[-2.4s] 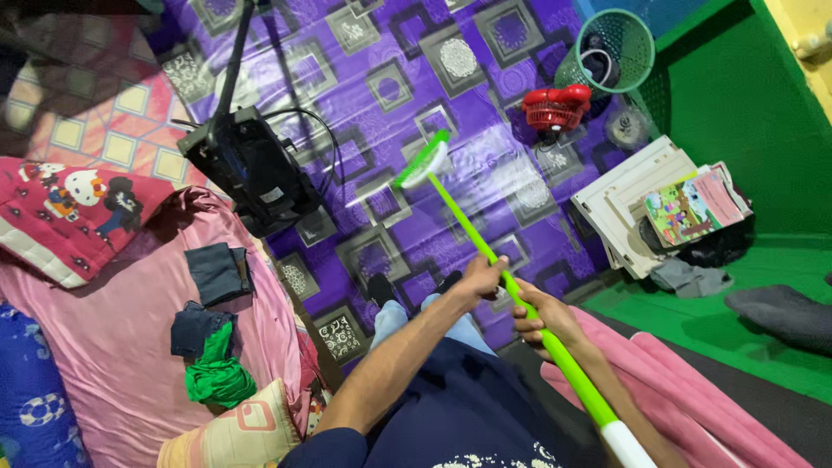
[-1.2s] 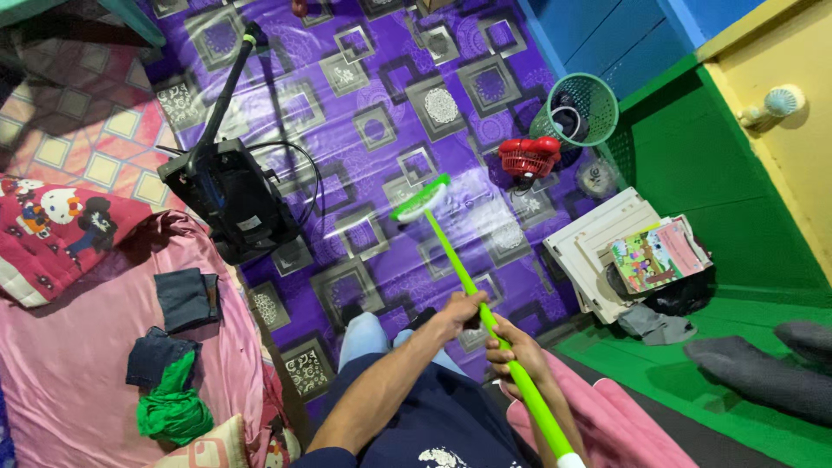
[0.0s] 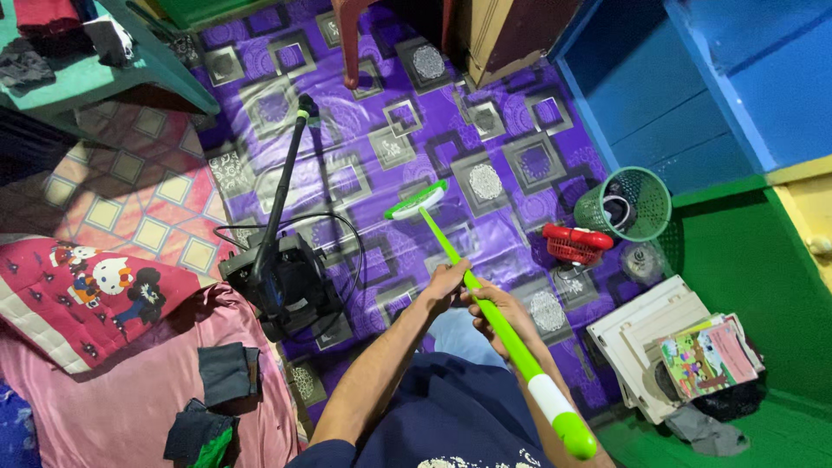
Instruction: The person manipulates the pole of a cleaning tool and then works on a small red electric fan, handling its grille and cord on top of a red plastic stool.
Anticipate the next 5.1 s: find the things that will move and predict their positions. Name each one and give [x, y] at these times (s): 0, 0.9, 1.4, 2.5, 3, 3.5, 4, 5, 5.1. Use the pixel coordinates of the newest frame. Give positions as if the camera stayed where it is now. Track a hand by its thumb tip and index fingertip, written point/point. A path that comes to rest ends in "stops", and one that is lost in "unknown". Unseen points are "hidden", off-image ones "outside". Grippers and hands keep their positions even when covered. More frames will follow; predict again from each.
green broom: [458, 260] [511, 90] outside outside outside stops
left hand: [467, 264]/[466, 279] [484, 120]/[492, 132] [525, 40]/[517, 50] outside outside [451, 38]/[447, 52] [365, 68]/[365, 76] [310, 16]/[312, 28] [312, 4]/[314, 16]
right hand: [475, 291]/[466, 285] [538, 65]/[495, 89] outside/[527, 12] outside outside [506, 46]/[506, 52] [448, 56]/[453, 61] [396, 32]/[402, 44] [390, 22]/[396, 35]

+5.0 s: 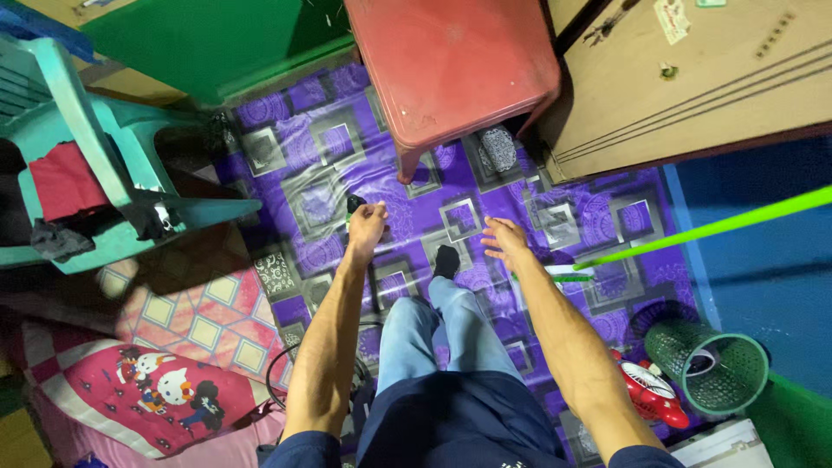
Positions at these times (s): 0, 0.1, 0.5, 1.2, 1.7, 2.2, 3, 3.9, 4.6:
red plastic stool: [452, 58] [452, 58] [452, 58] [440, 42] [443, 52] [438, 90] [431, 215] [513, 425] outside
left hand: [381, 203]/[382, 209] [384, 184]/[384, 190] [384, 139]/[383, 147] [400, 123]/[393, 123] [397, 138]/[383, 136] [397, 180]/[392, 179] [392, 308]/[374, 299] outside/[433, 457] outside
right hand: [487, 221]/[490, 221] [480, 207]/[483, 208] [452, 153]/[455, 163] [449, 122]/[458, 136] [453, 142]/[458, 149] [456, 177]/[456, 180] [460, 295]/[461, 282] [524, 457]/[514, 431] outside

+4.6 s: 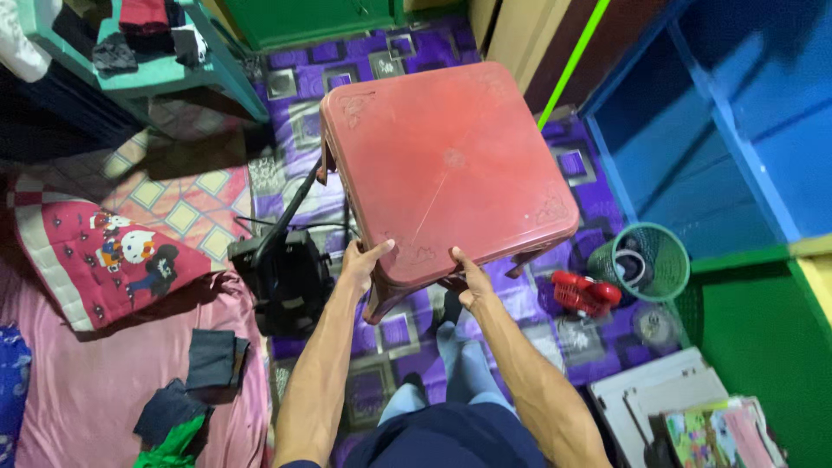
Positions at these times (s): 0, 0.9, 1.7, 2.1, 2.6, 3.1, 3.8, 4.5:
red plastic stool: [450, 161] [480, 254] [458, 342] [434, 351] [416, 359] [407, 376] [399, 393] [380, 395]
left hand: [390, 245]/[373, 240] [403, 383]/[386, 364] outside/[381, 451] outside/[342, 459] [321, 464]/[321, 449] outside/[304, 447] outside/[296, 460] outside
right hand: [456, 251]/[452, 252] [473, 395]/[471, 392] outside outside outside outside outside outside

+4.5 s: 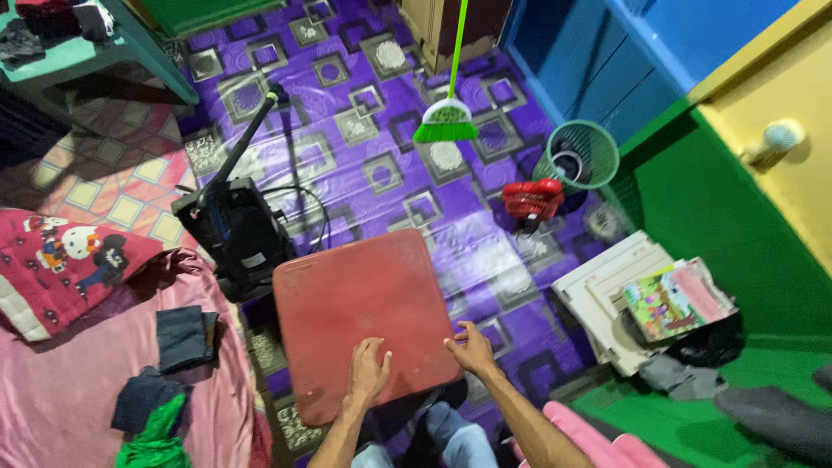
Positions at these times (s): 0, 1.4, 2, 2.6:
red plastic stool: [367, 322] [307, 326] stops
left hand: [387, 353]/[381, 338] [459, 215]/[458, 214] [439, 96]/[430, 85] [420, 5]/outside
right hand: [445, 341]/[459, 323] [506, 212]/[514, 192] [480, 109]/[489, 93] [453, 19]/[465, 4]

